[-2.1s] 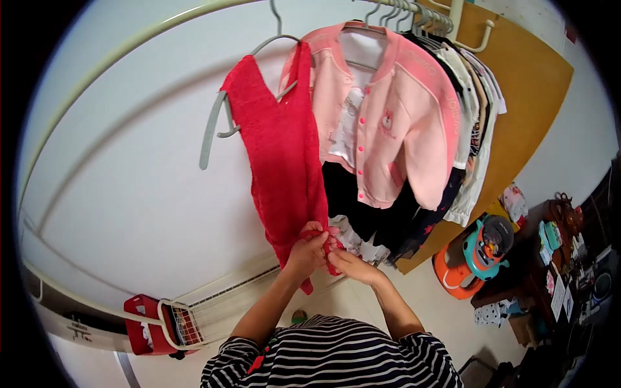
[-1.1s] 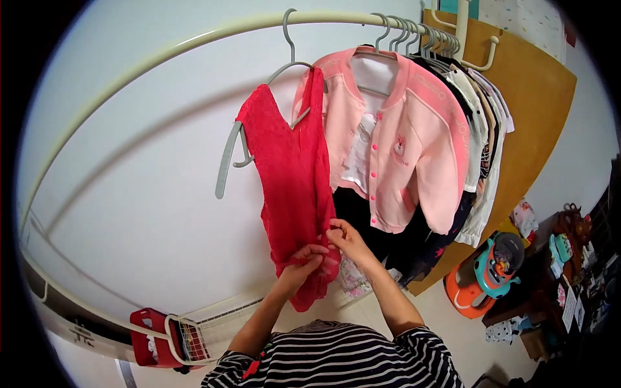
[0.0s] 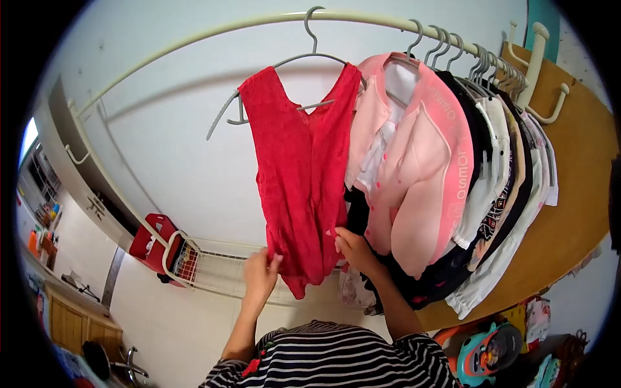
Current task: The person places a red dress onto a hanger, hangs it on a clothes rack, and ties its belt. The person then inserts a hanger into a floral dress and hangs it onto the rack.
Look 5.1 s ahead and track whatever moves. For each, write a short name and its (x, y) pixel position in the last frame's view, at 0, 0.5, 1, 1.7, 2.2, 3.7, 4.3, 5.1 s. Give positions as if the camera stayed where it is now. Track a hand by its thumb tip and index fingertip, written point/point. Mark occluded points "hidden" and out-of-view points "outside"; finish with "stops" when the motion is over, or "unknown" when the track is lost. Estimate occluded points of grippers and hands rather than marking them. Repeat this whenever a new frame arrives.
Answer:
left hand: (283, 261)/(277, 259) (195, 260)/(197, 263) (304, 248)/(286, 236) (296, 228)/(308, 239) (313, 231)/(321, 228) (271, 237)/(272, 236) (296, 220)/(284, 218) (303, 234)/(298, 233)
right hand: (338, 236)/(332, 234) (333, 244)/(319, 244) (299, 235)/(287, 228) (310, 238)/(306, 240) (342, 225)/(337, 219) (339, 242)/(334, 248) (332, 209)/(322, 194) (338, 208)/(339, 206)

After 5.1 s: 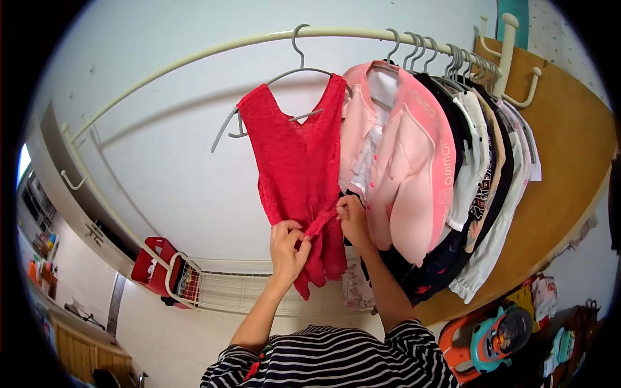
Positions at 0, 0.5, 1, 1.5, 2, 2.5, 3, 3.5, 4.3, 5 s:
red sleeveless dress: (299, 179) (298, 180) (293, 184) (304, 183) (346, 211) (392, 186) (381, 187) (381, 187) hidden hidden
gray hanger: (301, 71) (301, 71) (301, 71) (301, 71) (316, 67) (356, 68) (359, 83) hidden hidden hidden
left hand: (307, 237)/(303, 237) (295, 247)/(274, 236) (264, 225)/(263, 219) (272, 184)/(240, 143) (327, 146)/(342, 118) (362, 196)/(382, 157) outside unknown
right hand: (337, 211)/(338, 209) (332, 218)/(338, 213) (344, 185)/(346, 177) (330, 170)/(343, 150) (309, 126)/(333, 98) (409, 147)/(420, 146) outside unknown

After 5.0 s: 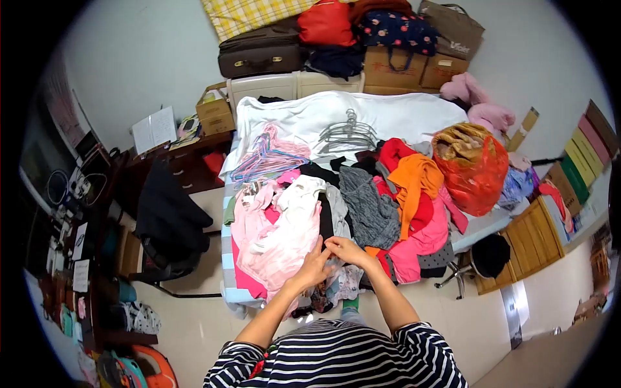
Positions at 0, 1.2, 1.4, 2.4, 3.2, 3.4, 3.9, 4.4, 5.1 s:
gray hanger: hidden hidden hidden (341, 144) (325, 147) (311, 165) (328, 182) (327, 191) (313, 173)
white garment: (301, 199) (301, 199) (301, 199) (301, 199) (301, 199) (291, 208) (301, 219) (301, 218) (320, 220)
left hand: (331, 267)/(332, 246) (343, 184)/(330, 167) (338, 196)/(323, 181) (337, 185)/(332, 170) (311, 159)/(310, 156) (304, 173)/(303, 168) (345, 222)/(342, 211) (311, 202)/(311, 200) (308, 216)/(301, 204)
right hand: (326, 244)/(324, 245) (334, 180)/(331, 181) (335, 166)/(334, 164) (344, 145)/(343, 145) (330, 152)/(339, 144) (318, 161)/(318, 157) (320, 178)/(324, 182) (328, 206)/(332, 205) (312, 186)/(313, 188)

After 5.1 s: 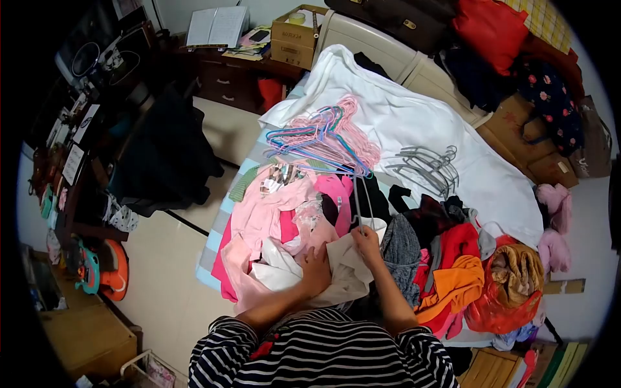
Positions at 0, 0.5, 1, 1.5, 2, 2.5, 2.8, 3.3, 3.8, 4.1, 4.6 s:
gray hanger: (365, 215) (352, 215) (366, 220) (379, 223) (368, 213) (472, 191) (450, 233) (484, 232) (515, 229) (380, 222) (365, 223)
floral dress: (312, 221) (311, 230) (326, 223) (325, 232) (332, 261) (305, 264) (321, 285) (417, 281) (395, 259) (364, 260) (353, 248)
dark purple garment: hidden hidden hidden hidden (348, 223) (394, 226) (383, 242) hidden hidden hidden hidden
left hand: (325, 264)/(326, 245) (307, 215)/(301, 215) (325, 232)/(323, 231) (321, 241)/(328, 237) (356, 290)/(354, 291) (278, 241)/(288, 232) (292, 245)/(304, 240) (447, 270)/(457, 266) (353, 313)/(333, 285) (330, 287)/(330, 277) (286, 254)/(278, 251)
right hand: (352, 231)/(353, 233) (338, 230)/(339, 235) (352, 229)/(351, 238) (367, 233)/(363, 243) (360, 223)/(364, 228) (454, 208)/(451, 215) (438, 234)/(439, 238) (396, 256)/(390, 240) (479, 215)/(476, 206) (371, 230)/(374, 218) (351, 234)/(356, 236)

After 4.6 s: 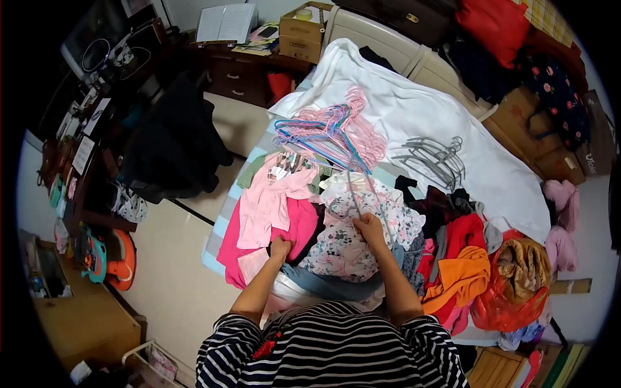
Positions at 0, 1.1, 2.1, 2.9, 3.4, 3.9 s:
gray hanger: (369, 209) (415, 218) (418, 244) (353, 227) (456, 266) (404, 291)
floral dress: (357, 233) (315, 205) (324, 247) (306, 247) (330, 265) (342, 272)
left hand: (292, 240)/(283, 238) (278, 149)/(299, 141) (305, 240)/(297, 230) (321, 299)/(323, 283) (323, 280)/(315, 293) (346, 318)/(352, 313)
right hand: (355, 219)/(360, 221) (406, 227)/(385, 228) (412, 249)/(401, 254) (352, 254)/(356, 252) (445, 270)/(440, 272) (409, 286)/(402, 281)

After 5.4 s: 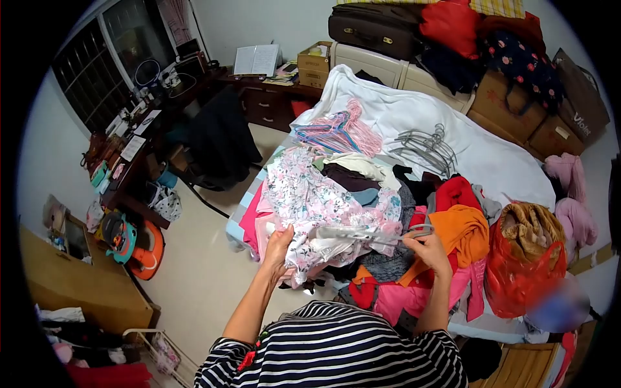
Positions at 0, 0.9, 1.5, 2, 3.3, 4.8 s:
gray hanger: (383, 236) (333, 231) (325, 167) (304, 154) (189, 204) (96, 260)
floral dress: (315, 213) (307, 217) (299, 212) (279, 211) (216, 234) (152, 300)
left hand: (291, 225)/(303, 228) (296, 231)/(300, 224) (260, 183)/(263, 180) (234, 189)/(242, 183) (143, 232)/(147, 227) (89, 323)/(89, 315)
right hand: (405, 242)/(403, 242) (334, 230)/(336, 226) (340, 219)/(345, 215) (299, 232)/(307, 223) (272, 152)/(274, 165) (173, 217)/(165, 219)

